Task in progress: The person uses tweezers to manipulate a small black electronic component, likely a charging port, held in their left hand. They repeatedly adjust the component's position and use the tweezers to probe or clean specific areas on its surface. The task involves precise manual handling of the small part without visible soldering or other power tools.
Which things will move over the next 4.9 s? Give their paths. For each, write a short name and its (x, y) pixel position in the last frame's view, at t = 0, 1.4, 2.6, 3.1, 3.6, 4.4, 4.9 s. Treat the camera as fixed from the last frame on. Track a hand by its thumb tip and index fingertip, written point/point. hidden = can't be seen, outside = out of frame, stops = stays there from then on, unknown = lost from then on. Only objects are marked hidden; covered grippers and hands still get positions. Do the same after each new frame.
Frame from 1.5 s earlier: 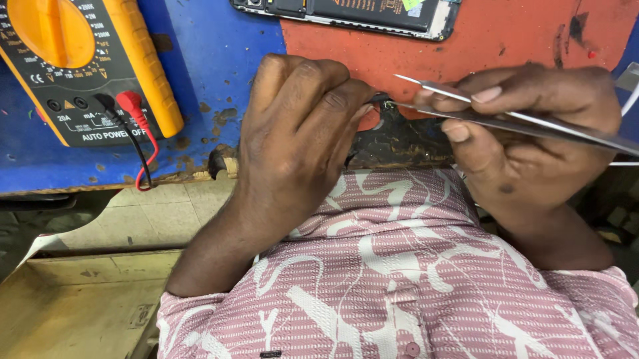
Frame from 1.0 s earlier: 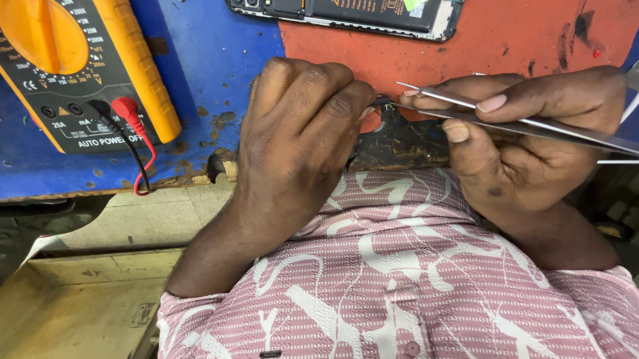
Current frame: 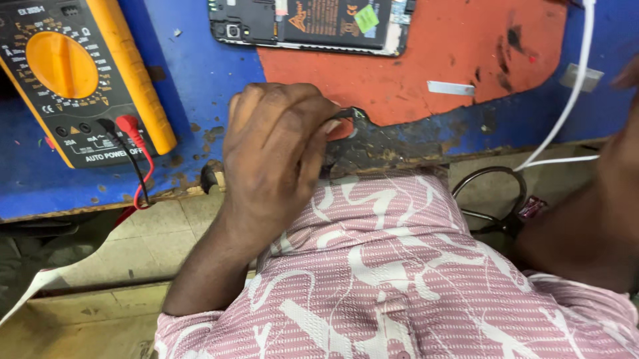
thin flat metal blade: (450, 89) (382, 116) (370, 118) (371, 117) (370, 118) (368, 114) (369, 112)
left hand: (336, 118)/(336, 105) (345, 128)/(339, 106) stops
right hand: (520, 90)/(525, 81) (387, 112)/(392, 105) (373, 118)/(371, 107) (380, 117)/(374, 112) (373, 117)/(372, 109) (392, 109)/(382, 104) (378, 111)/(376, 108)

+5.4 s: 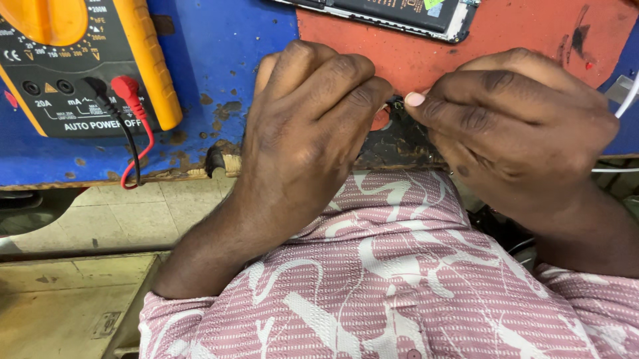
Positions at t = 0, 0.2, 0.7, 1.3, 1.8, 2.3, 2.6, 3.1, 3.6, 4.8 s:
small black electronic component: (394, 100) (392, 99) (393, 100) (385, 102) (398, 125) (398, 128) (395, 129) (396, 127) (401, 136) (407, 144)
thin flat metal blade: hidden hidden hidden (462, 90) (422, 140) (421, 144) (418, 145) (423, 139) (429, 145) (431, 149)
left hand: (380, 118)/(385, 87) (383, 118)/(387, 86) (388, 119)/(388, 88) (375, 107)/(378, 91) (382, 122)/(385, 114) (387, 126)/(386, 118) (383, 123)/(383, 117) (380, 126)/(389, 116) (388, 135)/(397, 121) (394, 144)/(405, 127)
right hand: (416, 107)/(420, 100) (409, 107)/(417, 101) (428, 102)/(423, 88) (467, 90)/(474, 74) (436, 133)/(441, 124) (432, 137)/(432, 131) (428, 141)/(427, 134) (438, 134)/(434, 118) (438, 142)/(433, 122) (446, 141)/(436, 126)

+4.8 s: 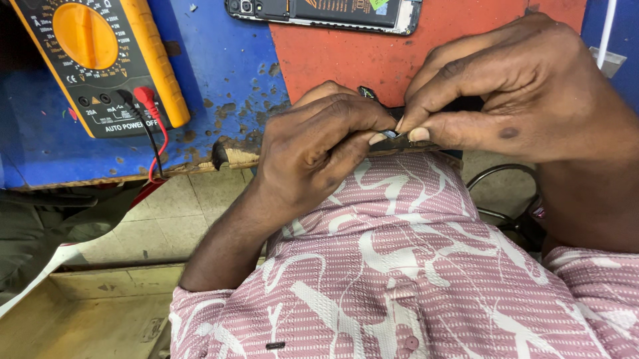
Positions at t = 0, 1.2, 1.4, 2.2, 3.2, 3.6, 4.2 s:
small black electronic component: (388, 134) (318, 91) (309, 87) (335, 110) (339, 108) (338, 113) (340, 116)
long metal tweezers: hidden hidden (609, 20) (490, 114) (482, 140) (464, 183) (476, 135)
thin flat metal blade: (401, 134) (415, 80) stops
left hand: (377, 135)/(383, 118) (305, 108)/(341, 82) (315, 106)/(320, 81) (320, 101)/(314, 107) (325, 102)/(309, 113) (318, 101)/(306, 117) (320, 104)/(306, 115)
right hand: (425, 129)/(414, 116) (517, 73)/(539, 54) (491, 115)/(518, 90) (423, 126)/(456, 93) (405, 144)/(417, 123) (396, 165)/(393, 145) (416, 148)/(424, 115)

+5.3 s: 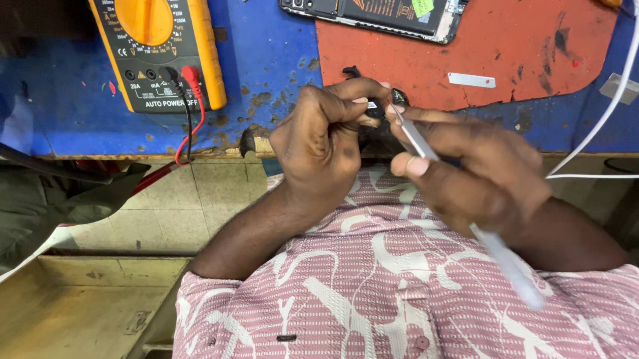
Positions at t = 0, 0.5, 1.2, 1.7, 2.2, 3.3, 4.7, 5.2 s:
small black electronic component: (373, 106) (371, 100) (398, 107) (401, 115) (402, 132) (401, 126) (391, 91) (397, 96)
long metal tweezers: (465, 207) (524, 186) (523, 128) (522, 86) (494, 176) (504, 141) (549, 95) (549, 133)
left hand: (361, 97)/(348, 112) (364, 99)/(350, 104) (394, 119)/(368, 95) (385, 128)/(364, 87) (390, 131)/(386, 119) (390, 133)/(393, 120) (380, 94)/(391, 76) (382, 89)/(390, 84)
right hand: (394, 162)/(394, 148) (441, 149)/(459, 125) (474, 110)/(461, 96) (431, 120)/(441, 100) (409, 143)/(431, 122) (416, 131)/(436, 115) (521, 103)/(508, 84) (484, 130)/(496, 140)

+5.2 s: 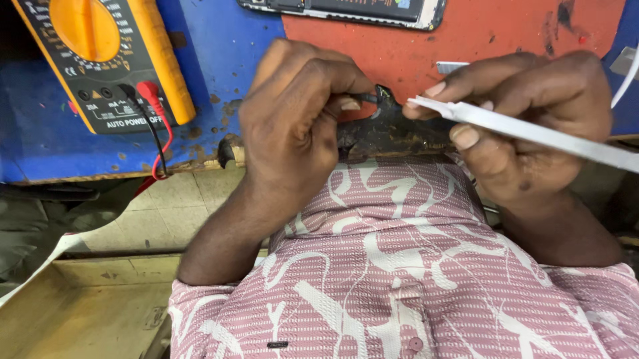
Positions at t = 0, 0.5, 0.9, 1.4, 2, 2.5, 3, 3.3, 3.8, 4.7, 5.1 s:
small black electronic component: (366, 98) (369, 102) (367, 99) (363, 101) (358, 114) (363, 100) (372, 96) (373, 93) (377, 97) stops
long metal tweezers: (529, 132) (515, 142) (506, 173) (503, 172) (500, 105) (514, 104) (527, 104) (557, 81) (579, 49) outside outside
thin flat metal blade: (452, 68) (452, 68) (452, 68) (452, 68) (452, 68) (452, 68) (452, 68) (452, 68) (452, 68) (449, 79) (464, 60)
left hand: (353, 90)/(356, 87) (343, 95)/(358, 92) (343, 93)/(357, 92) (337, 95)/(354, 97) (334, 98)/(357, 105) (361, 101)/(357, 96) (357, 101)/(363, 91) (359, 101)/(364, 82) (360, 99)/(361, 90) (344, 98)/(354, 89) (340, 104)/(358, 87)
right hand: (458, 132)/(475, 139) (429, 120)/(463, 116) (408, 141)/(428, 136) (403, 134)/(411, 130) (417, 116)/(444, 95) (427, 103)/(456, 89) (447, 108)/(473, 87) (506, 92)/(513, 91) (506, 73)/(526, 64) (461, 94)/(477, 73) (464, 89)/(480, 69)

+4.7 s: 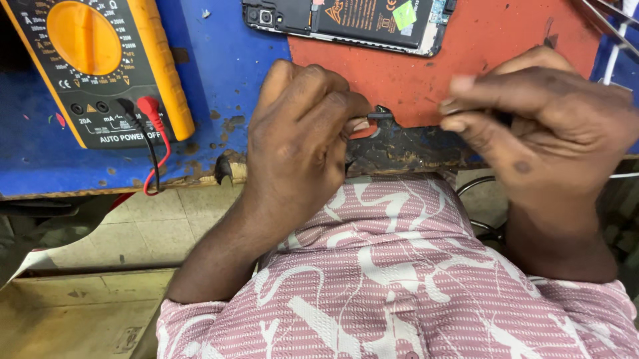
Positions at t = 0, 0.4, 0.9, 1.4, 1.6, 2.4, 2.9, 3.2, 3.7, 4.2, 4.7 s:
small black electronic component: (379, 116) (382, 115) (382, 112) (383, 112) (383, 112) (377, 113) (371, 115) stops
thin flat metal blade: (451, 104) (465, 88) (398, 109) (396, 112) (396, 113) (383, 113) (373, 115) (371, 116) (371, 118) (368, 115) (363, 116)
right hand: (459, 116)/(475, 98) (463, 113)/(478, 95) (416, 115)/(418, 106) (412, 120)/(416, 110) (411, 121)/(414, 110) (400, 118)/(401, 109) (393, 119)/(394, 108) (392, 123)/(394, 111) (400, 122)/(395, 111) (389, 115)/(391, 109) (390, 115)/(385, 110)

